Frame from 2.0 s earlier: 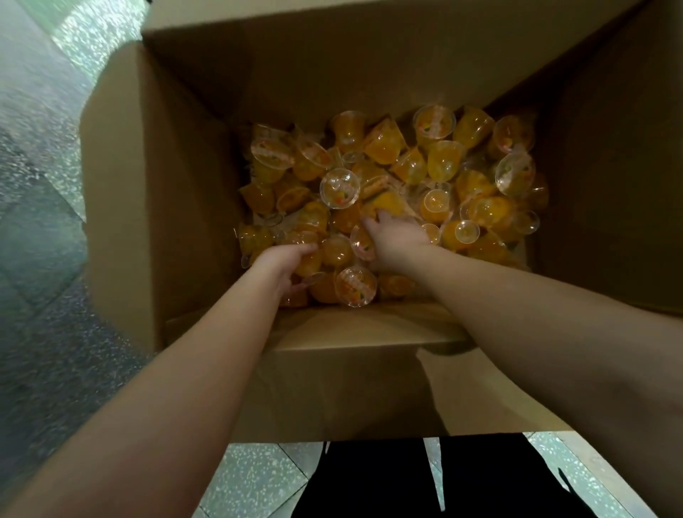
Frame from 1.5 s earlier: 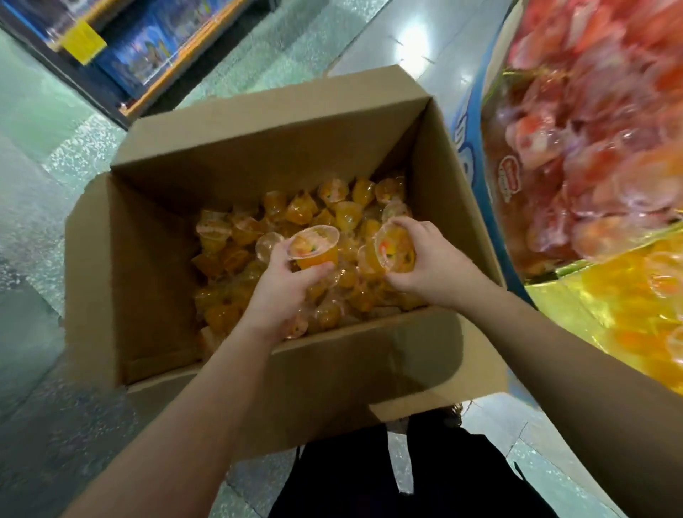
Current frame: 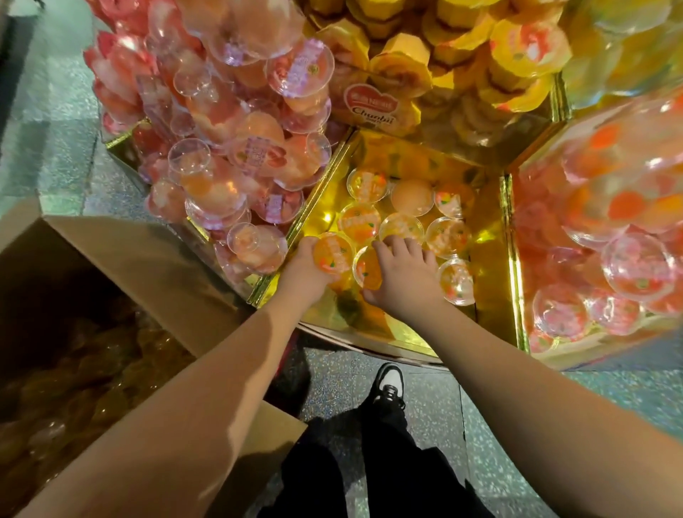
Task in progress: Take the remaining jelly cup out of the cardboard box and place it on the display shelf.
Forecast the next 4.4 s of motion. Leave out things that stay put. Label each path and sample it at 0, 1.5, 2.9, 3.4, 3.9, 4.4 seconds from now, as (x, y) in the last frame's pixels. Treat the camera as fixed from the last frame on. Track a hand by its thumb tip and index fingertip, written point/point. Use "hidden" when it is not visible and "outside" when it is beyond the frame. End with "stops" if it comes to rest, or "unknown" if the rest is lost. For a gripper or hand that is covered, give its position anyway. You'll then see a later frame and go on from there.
orange jelly cup: (36, 444) (36, 444) (36, 444) (49, 430) (8, 462) (24, 427)
orange jelly cup: hidden hidden hidden hidden (112, 381) (68, 387)
left hand: (340, 276)/(321, 245) (320, 264)/(316, 264) (41, 459)/(22, 460) (66, 422)/(34, 443) (29, 449)/outside (41, 434)/outside
right hand: (360, 287)/(375, 236) (408, 294)/(415, 269) (123, 402)/(118, 368) (129, 385)/(125, 356) (99, 380)/(107, 352) (51, 423)/(86, 366)

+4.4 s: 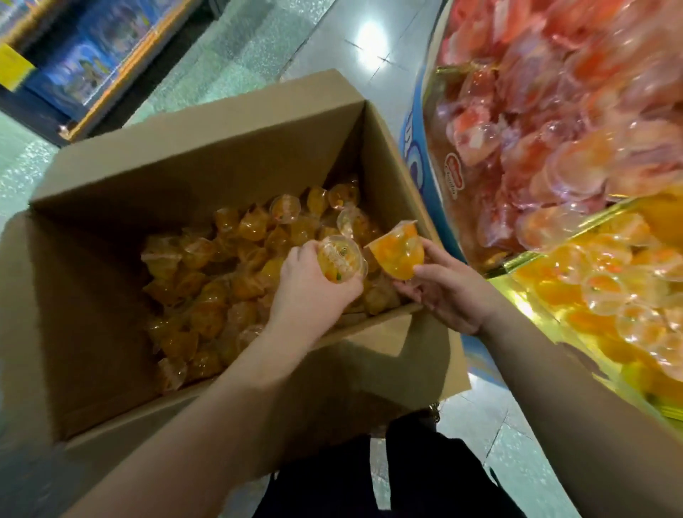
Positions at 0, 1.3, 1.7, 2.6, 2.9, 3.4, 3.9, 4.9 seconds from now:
orange jelly cup: (340, 258) (601, 290) (567, 298) (548, 288) (545, 291) (552, 286) (545, 277) (545, 277)
orange jelly cup: (397, 251) (609, 319) (600, 324) (574, 311) (575, 312) (574, 309) (580, 318) (580, 318)
left hand: (359, 272)/(316, 231) (597, 314)/(589, 262) (557, 312)/(565, 273) (530, 288)/(541, 268) (526, 287)/(542, 263) (535, 280)/(535, 276) (557, 257)/(545, 252) (212, 306)/(193, 285)
right hand: (404, 272)/(396, 241) (597, 343)/(622, 308) (591, 346)/(612, 314) (578, 323)/(582, 323) (571, 308)/(570, 336) (568, 308)/(574, 338) (616, 282)/(619, 293) (323, 291)/(327, 259)

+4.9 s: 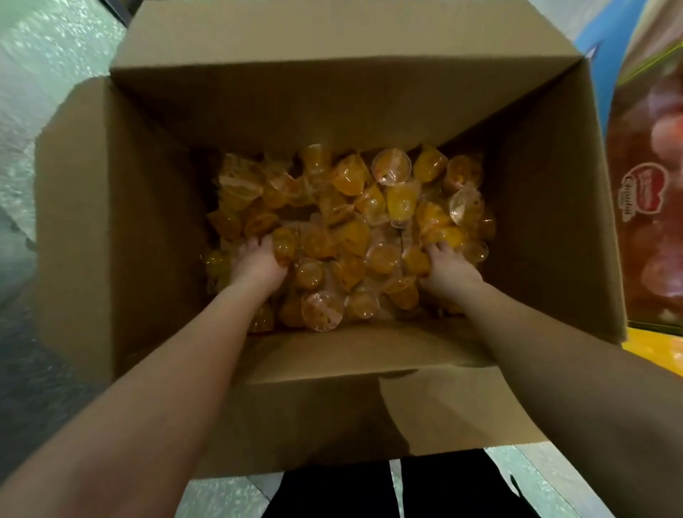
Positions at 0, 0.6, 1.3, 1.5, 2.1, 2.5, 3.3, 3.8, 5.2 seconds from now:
orange jelly cup: hidden hidden (358, 255) (491, 277) outside outside outside outside outside
orange jelly cup: (452, 238) (447, 236) (483, 258) (607, 290) outside outside outside outside outside
left hand: (286, 261)/(266, 229) (287, 249)/(277, 220) (352, 244)/(343, 254) (484, 257)/(456, 281) outside outside outside outside outside
right hand: (416, 279)/(426, 243) (434, 276)/(420, 245) (502, 264)/(475, 253) (653, 332)/(571, 262) outside outside outside outside outside

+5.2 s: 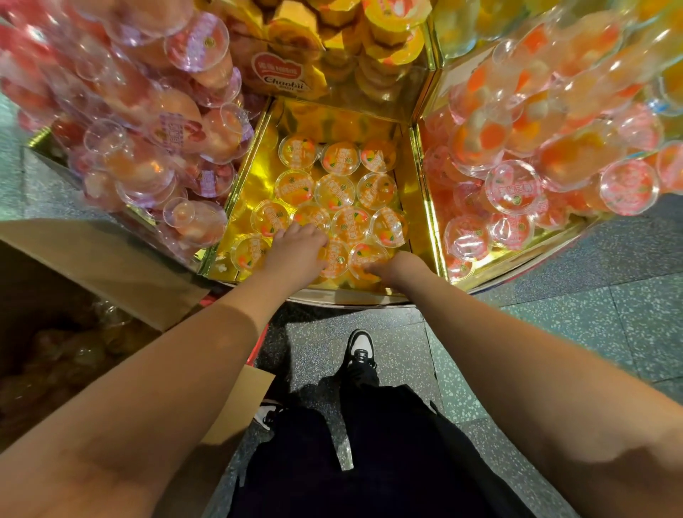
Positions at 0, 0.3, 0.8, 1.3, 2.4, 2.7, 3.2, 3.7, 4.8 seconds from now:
orange jelly cup: (109, 311) (109, 311) (109, 311) (109, 311) (107, 308) (79, 317) (90, 348) (99, 353) (233, 273)
orange jelly cup: hidden hidden hidden hidden hidden hidden (109, 447) (133, 419) (117, 317)
left hand: (328, 261)/(325, 240) (279, 245)/(279, 236) outside (26, 465)/(19, 456) (111, 450)/(75, 468) (87, 462)/(49, 487) (93, 437)/(97, 451) (141, 405)/(148, 409) (110, 291)/(157, 296)
right hand: (362, 262)/(385, 274) (355, 253)/(375, 234) outside (98, 330)/(111, 300) (107, 326)/(101, 284) (75, 338)/(74, 288) (81, 375)/(86, 317) (90, 379)/(96, 322) (229, 302)/(245, 218)

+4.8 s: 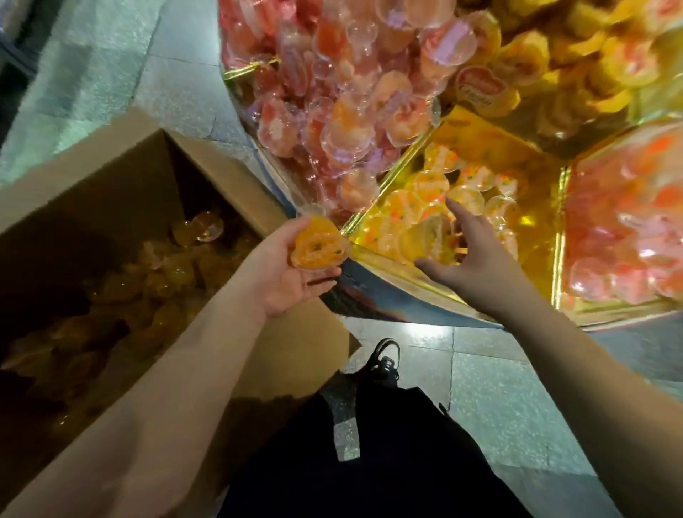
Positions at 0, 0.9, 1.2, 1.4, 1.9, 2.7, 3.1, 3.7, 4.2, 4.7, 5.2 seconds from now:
orange jelly cup: (425, 239) (522, 291) (514, 296) (514, 300) (512, 299) stops
orange jelly cup: (318, 244) (474, 241) (472, 241) (480, 251) (484, 263) (542, 178) stops
left hand: (310, 220)/(332, 239) (478, 217)/(475, 236) (474, 219)/(475, 238) (488, 228)/(482, 247) (498, 245)/(484, 255) (524, 174)/(518, 185) (520, 163)/(511, 181) (489, 177)/(489, 184) (191, 236)/(189, 231) (142, 330)/(134, 326) (191, 346)/(170, 327)
right hand: (414, 263)/(446, 197) (536, 310)/(518, 258) (536, 299)/(511, 268) (533, 290)/(517, 276) (528, 293)/(512, 274) (547, 177)/(518, 193) (541, 177)/(517, 192) (527, 205)/(518, 211) (241, 218)/(249, 208) (218, 275)/(227, 252) (224, 287)/(228, 255)

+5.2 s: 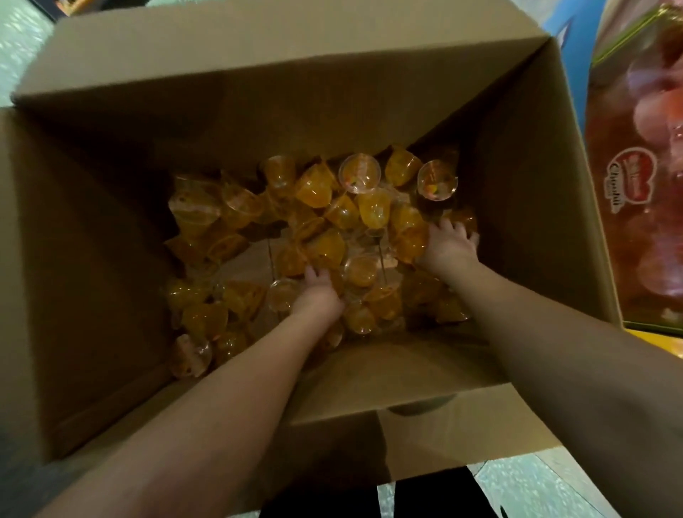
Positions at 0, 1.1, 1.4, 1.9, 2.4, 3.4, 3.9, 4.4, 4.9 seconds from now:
orange jelly cup: hidden (466, 292) outside outside outside outside outside hidden hidden
orange jelly cup: hidden (586, 259) outside outside outside outside outside hidden hidden
left hand: (342, 300)/(324, 262) (470, 273)/(457, 273) outside outside outside outside outside (308, 324)/(293, 311) (313, 325)/(302, 328)
right hand: (410, 259)/(428, 224) (571, 284)/(603, 238) outside outside outside outside outside (460, 316)/(459, 302) (353, 319)/(366, 325)

